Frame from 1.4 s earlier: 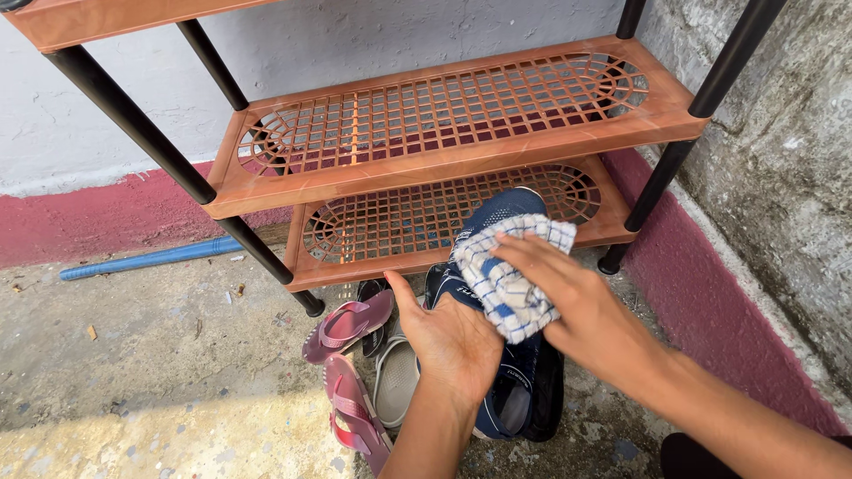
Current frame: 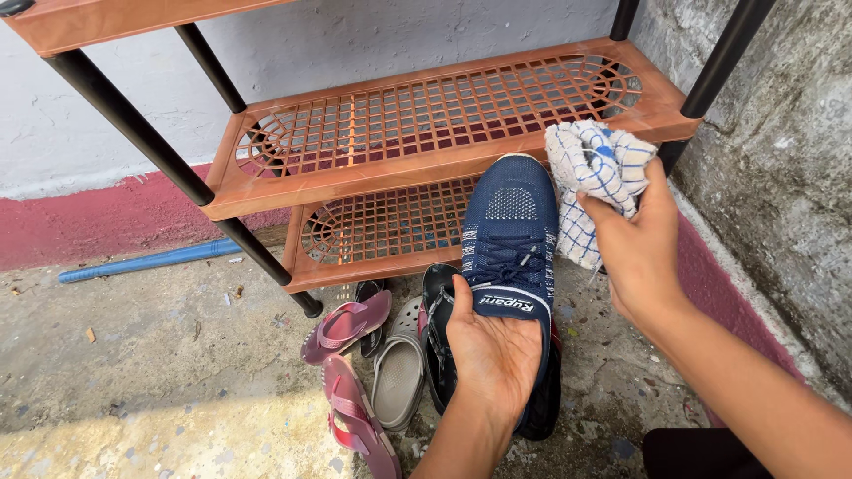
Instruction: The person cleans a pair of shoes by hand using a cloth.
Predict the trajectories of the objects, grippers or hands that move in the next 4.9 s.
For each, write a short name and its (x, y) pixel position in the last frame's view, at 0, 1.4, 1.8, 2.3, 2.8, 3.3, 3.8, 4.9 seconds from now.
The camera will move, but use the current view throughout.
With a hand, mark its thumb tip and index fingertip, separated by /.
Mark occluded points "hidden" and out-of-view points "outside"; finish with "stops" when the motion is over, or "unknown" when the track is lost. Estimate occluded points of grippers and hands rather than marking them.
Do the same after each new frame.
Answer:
navy blue knit sneaker: (509, 259) (401, 255) (507, 265) (455, 256) (472, 287) (506, 286) (453, 257) (435, 334)
white and blue checkered cloth: (594, 180) (484, 357) (578, 200) (468, 299) (493, 272) (545, 207) (467, 296) (479, 296)
left hand: (452, 273)/(500, 245) (360, 277)/(390, 243) (446, 276)/(506, 249) (375, 278)/(461, 245) (401, 281)/(493, 251) (415, 276)/(517, 246) (378, 278)/(462, 248) (497, 333)/(495, 299)
right hand: (578, 198)/(601, 143) (484, 364)/(480, 317) (567, 212)/(578, 181) (524, 341)/(462, 289) (539, 312)/(482, 257) (551, 240)/(505, 206) (506, 345)/(460, 282) (529, 323)/(467, 269)

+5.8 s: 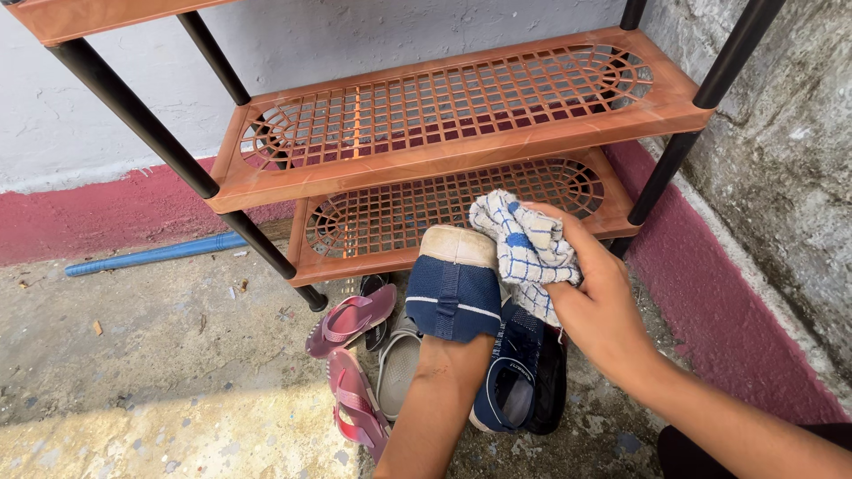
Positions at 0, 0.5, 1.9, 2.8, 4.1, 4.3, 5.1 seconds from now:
navy blue knit sneaker: (455, 286) (448, 274) (490, 305) (420, 256) (528, 290) (514, 301) (537, 329)
white and blue checkered cloth: (527, 250) (535, 238) (511, 253) (501, 335) (600, 307) (609, 319) (610, 327)
left hand: (487, 310)/(488, 290) (463, 320)/(468, 293) (417, 249)/(496, 245) (333, 231)/(394, 201) (527, 298)/(544, 293) (528, 310)/(537, 315) (562, 335)/(575, 338)
right hand: (545, 280)/(531, 213) (572, 272)/(535, 213) (531, 292)/(478, 250) (541, 364)/(490, 310) (660, 354)/(609, 289) (678, 363)/(594, 322) (663, 376)/(608, 329)

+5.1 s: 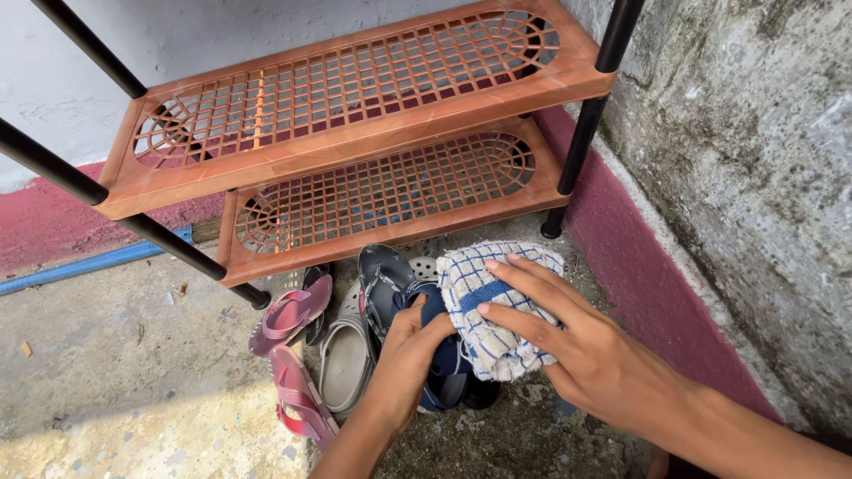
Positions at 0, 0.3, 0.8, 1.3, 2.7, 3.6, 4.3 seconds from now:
navy blue knit sneaker: (437, 313) (440, 301) (416, 292) (458, 292) (484, 276) (465, 280) (457, 277)
white and blue checkered cloth: (497, 306) (499, 318) (482, 309) (504, 289) (569, 255) (556, 271) (549, 275)
left hand: (460, 317)/(475, 318) (482, 357)/(491, 339) (456, 330)/(464, 312) (493, 384)/(495, 377) (484, 412)/(488, 403) (488, 328)/(465, 372) (475, 356)/(466, 358)
right hand: (551, 349)/(488, 310) (561, 338)/(483, 298) (540, 341)/(486, 276) (542, 312)/(494, 258) (560, 275)/(561, 242) (540, 296)/(536, 259) (535, 302)/(527, 275)

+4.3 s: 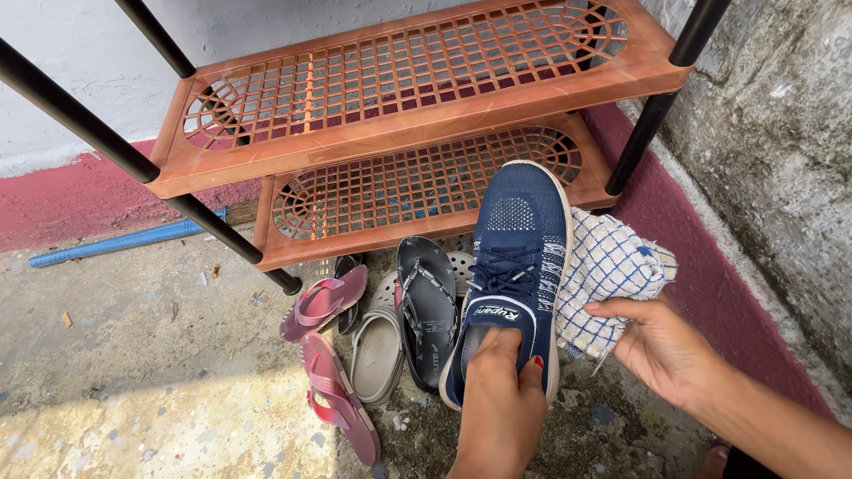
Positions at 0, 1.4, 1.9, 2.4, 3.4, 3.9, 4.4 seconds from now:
navy blue knit sneaker: (513, 277) (441, 273) (487, 309) (479, 280) (452, 282) (467, 295) (438, 307)
white and blue checkered cloth: (608, 279) (598, 203) (489, 244) (525, 203) (456, 297) (520, 217) (502, 231)
left hand: (528, 360)/(519, 361) (462, 306)/(451, 296) (443, 276)/(483, 254) (368, 278)/(493, 237) (346, 292)/(447, 252) (391, 281)/(501, 260) (490, 310)/(497, 336)
right hand: (593, 307)/(582, 278) (612, 229)/(600, 160) (537, 281)/(469, 225) (564, 243)/(499, 197) (517, 337)/(440, 284) (576, 244)/(513, 178) (542, 260)/(486, 216)

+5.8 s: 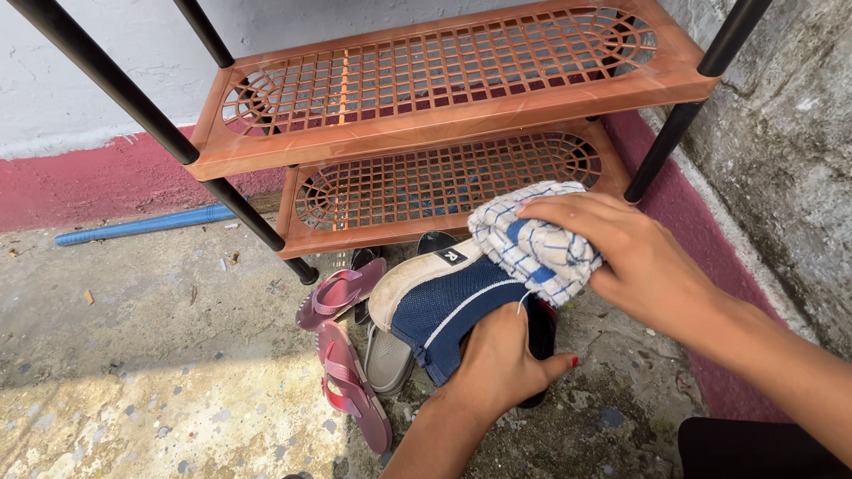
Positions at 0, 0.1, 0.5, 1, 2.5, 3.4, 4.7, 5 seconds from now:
navy blue knit sneaker: (459, 295) (469, 282) (442, 305) (504, 284) (459, 253) (421, 248) (497, 284) (503, 272)
white and blue checkered cloth: (535, 242) (571, 217) (499, 272) (549, 209) (478, 307) (461, 318) (512, 247) (598, 190)
left hand: (575, 362)/(544, 315) (569, 363)/(524, 328) (581, 362)/(559, 282) (416, 245)/(509, 234) (337, 271)/(460, 234) (317, 279)/(423, 230) (384, 261)/(500, 239) (379, 266)/(506, 243)
right hand: (585, 260)/(531, 210) (622, 235)/(568, 179) (568, 298)/(485, 258) (599, 254)/(531, 199) (519, 370)/(481, 273) (502, 353)/(481, 275) (530, 279)/(484, 273) (633, 214)/(573, 183)

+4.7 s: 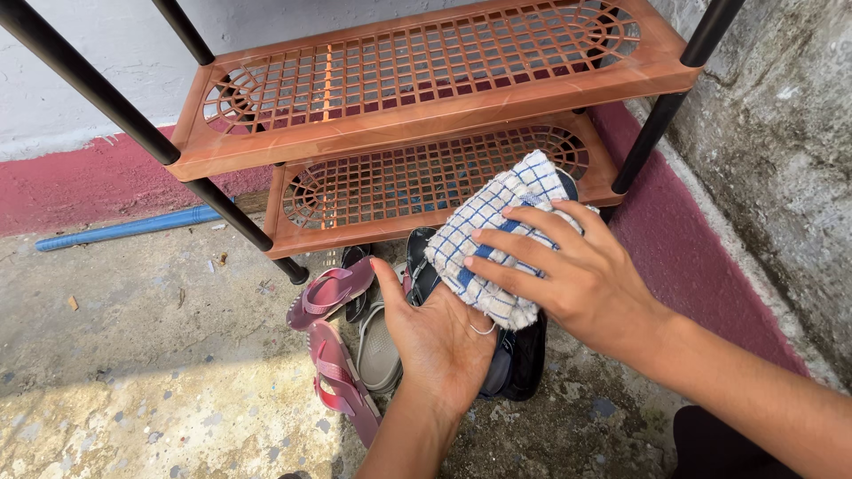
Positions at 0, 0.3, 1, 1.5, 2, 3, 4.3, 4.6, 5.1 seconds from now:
navy blue knit sneaker: (486, 279) (491, 267) (471, 283) (491, 283) (461, 287) (437, 290) (467, 281) (458, 257) (441, 271)
white and blue checkered cloth: (499, 242) (585, 183) (510, 224) (534, 201) (522, 222) (535, 213) (519, 214) (458, 284) (478, 264)
left hand: (371, 259)/(488, 234) (366, 263)/(494, 238) (377, 264)/(483, 242) (407, 259)/(494, 243) (467, 277)/(489, 264) (515, 317)/(486, 331) (351, 264)/(473, 233) (343, 275)/(446, 241) (340, 273)/(449, 241)
right hand: (518, 273)/(472, 269) (620, 206)/(560, 176) (549, 259)/(490, 226) (576, 240)/(517, 183) (552, 258)/(487, 232) (584, 245)/(537, 175) (572, 241)/(494, 207) (518, 319)/(443, 309) (527, 303)/(471, 241)

